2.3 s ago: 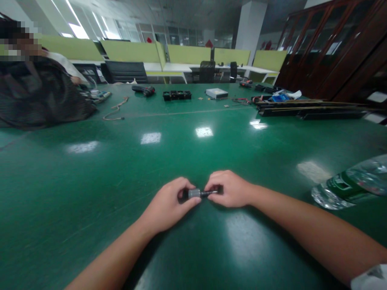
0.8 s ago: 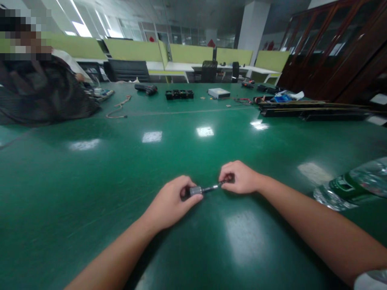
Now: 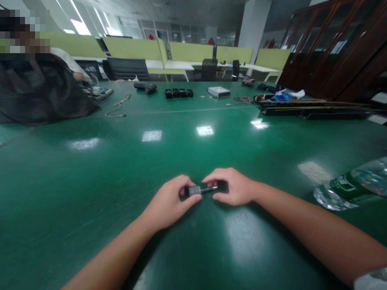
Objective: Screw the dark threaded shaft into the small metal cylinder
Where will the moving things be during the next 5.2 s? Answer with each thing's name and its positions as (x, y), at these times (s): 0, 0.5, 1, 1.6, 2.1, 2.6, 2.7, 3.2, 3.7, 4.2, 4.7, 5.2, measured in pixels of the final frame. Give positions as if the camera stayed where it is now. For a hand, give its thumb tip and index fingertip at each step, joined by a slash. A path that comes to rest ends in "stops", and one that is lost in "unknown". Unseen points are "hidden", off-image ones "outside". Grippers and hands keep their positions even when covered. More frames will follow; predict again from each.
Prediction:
right hand: (215, 198)/(204, 187) (212, 197)/(204, 189) (209, 196)/(205, 193) (212, 195)/(207, 194) (211, 197)/(208, 194) (213, 196)/(211, 193) (214, 196)/(212, 193) (215, 194)/(214, 193) (220, 191)/(219, 191) (222, 190)/(220, 189) (215, 193)/(207, 183) (211, 195)/(206, 191)

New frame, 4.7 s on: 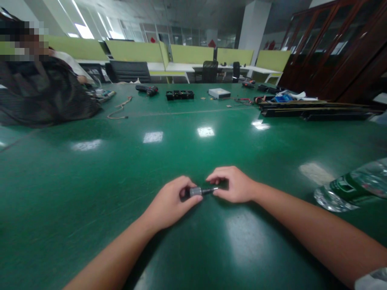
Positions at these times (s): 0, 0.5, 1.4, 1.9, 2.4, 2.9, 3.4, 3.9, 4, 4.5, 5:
right hand: (215, 193)/(207, 184) (211, 195)/(206, 192) (212, 196)/(208, 193) (214, 195)/(212, 193) (213, 196)/(214, 192) (222, 193)/(222, 190) (223, 192)/(223, 190) (216, 196)/(205, 184) (216, 194)/(206, 183) (211, 196)/(208, 192) (209, 197)/(207, 193)

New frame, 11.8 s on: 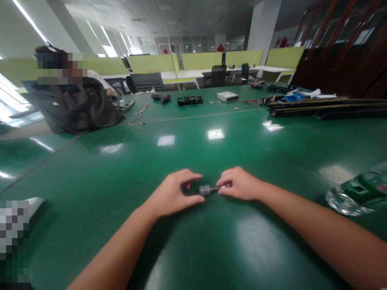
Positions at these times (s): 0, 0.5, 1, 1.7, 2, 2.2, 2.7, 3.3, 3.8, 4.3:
left hand: (202, 199)/(202, 181) (208, 194)/(207, 189) stops
right hand: (219, 193)/(216, 190) (221, 192)/(219, 190) (224, 191)/(223, 190) (234, 188)/(234, 187) (232, 189)/(232, 187) (224, 190)/(223, 188) (217, 193)/(213, 186) stops

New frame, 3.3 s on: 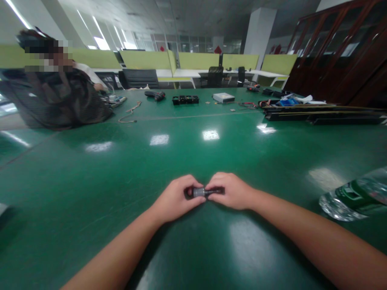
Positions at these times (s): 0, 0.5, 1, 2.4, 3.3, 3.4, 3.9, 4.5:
right hand: (209, 198)/(205, 194) (211, 197)/(206, 194) (212, 199)/(208, 195) (217, 197)/(216, 195) (227, 192)/(225, 191) (225, 194)/(224, 193) (217, 198)/(206, 188) (211, 199)/(207, 195)

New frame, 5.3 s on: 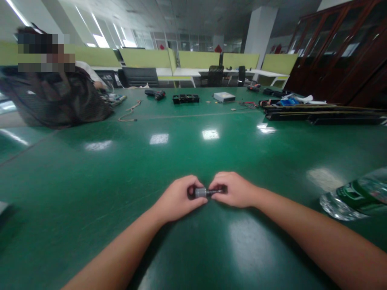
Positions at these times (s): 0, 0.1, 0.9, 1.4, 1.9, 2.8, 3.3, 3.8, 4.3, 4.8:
right hand: (215, 197)/(210, 194) (215, 197)/(211, 194) (216, 197)/(214, 194) (219, 196)/(220, 194) (227, 188)/(228, 186) (218, 196)/(211, 189) (214, 197)/(208, 194) (215, 197)/(211, 194) (215, 197)/(214, 194) (218, 195)/(217, 194)

